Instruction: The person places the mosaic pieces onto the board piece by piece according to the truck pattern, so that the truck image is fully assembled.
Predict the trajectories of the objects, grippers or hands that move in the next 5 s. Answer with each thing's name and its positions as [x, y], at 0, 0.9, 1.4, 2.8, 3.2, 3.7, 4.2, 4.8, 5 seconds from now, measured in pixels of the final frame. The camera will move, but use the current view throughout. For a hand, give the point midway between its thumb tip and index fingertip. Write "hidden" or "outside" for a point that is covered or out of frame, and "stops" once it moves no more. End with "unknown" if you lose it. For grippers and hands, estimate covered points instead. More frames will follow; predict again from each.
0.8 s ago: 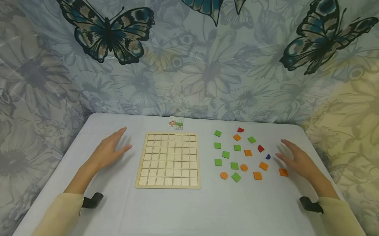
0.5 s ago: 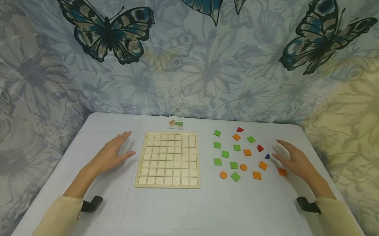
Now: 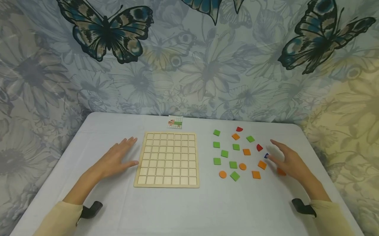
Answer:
left hand: [142, 151] [150, 165] [151, 170] stops
right hand: [275, 149] [265, 154] [257, 157] [232, 162] [227, 163] [224, 162] [221, 162] stops

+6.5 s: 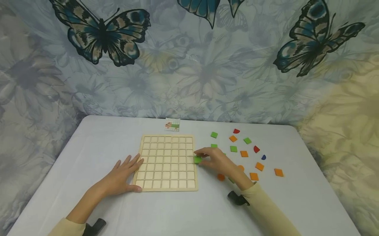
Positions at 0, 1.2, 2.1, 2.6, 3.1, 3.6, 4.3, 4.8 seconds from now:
green square tile: [198, 160] [190, 159] stops
right hand: [202, 159] [194, 159] [197, 157] [206, 152] [215, 147] [219, 146] stops

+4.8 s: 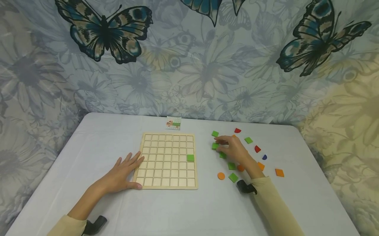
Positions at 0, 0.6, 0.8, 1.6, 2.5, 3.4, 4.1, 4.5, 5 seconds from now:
green square tile: [215, 146] [211, 149] [209, 151] [201, 158] [192, 164] stops
right hand: [221, 145] [216, 148] [214, 150] [206, 157] [197, 164] [196, 165] [195, 165] [199, 162] [209, 157]

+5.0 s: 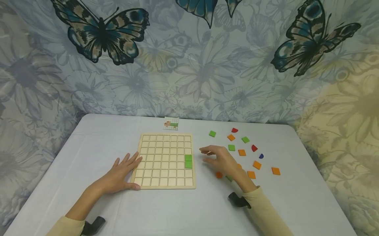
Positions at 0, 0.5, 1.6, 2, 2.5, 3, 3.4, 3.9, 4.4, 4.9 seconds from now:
green square tile: [220, 154] [220, 154] [221, 154] [219, 155] [209, 154] [198, 157] [189, 157] [182, 163] [182, 164] [181, 160]
right hand: [206, 156] [218, 153] [227, 154] [224, 154] [214, 154] [202, 155] [194, 157] [187, 164] [186, 165] [185, 160]

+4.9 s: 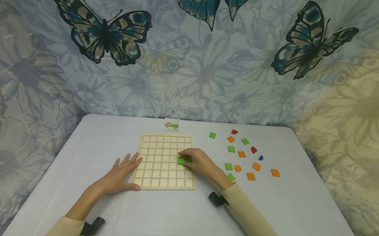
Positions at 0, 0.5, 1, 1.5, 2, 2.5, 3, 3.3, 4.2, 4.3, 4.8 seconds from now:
green square tile: [229, 167] [229, 167] [229, 167] [229, 167] [229, 167] [229, 167] [229, 167] [229, 167] [229, 165] [229, 165] [221, 161]
right hand: [185, 161] [184, 158] [184, 158] [193, 156] [204, 155] [216, 156] [229, 160] [234, 163] [234, 165] [234, 165] [227, 161]

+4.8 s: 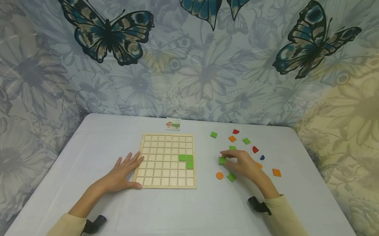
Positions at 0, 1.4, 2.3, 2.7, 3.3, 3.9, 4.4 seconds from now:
green square tile: [223, 161] [200, 160] [189, 162] [184, 163] [182, 164] stops
right hand: [228, 160] [204, 160] [193, 162] [189, 163] [186, 165] [186, 165] [192, 163]

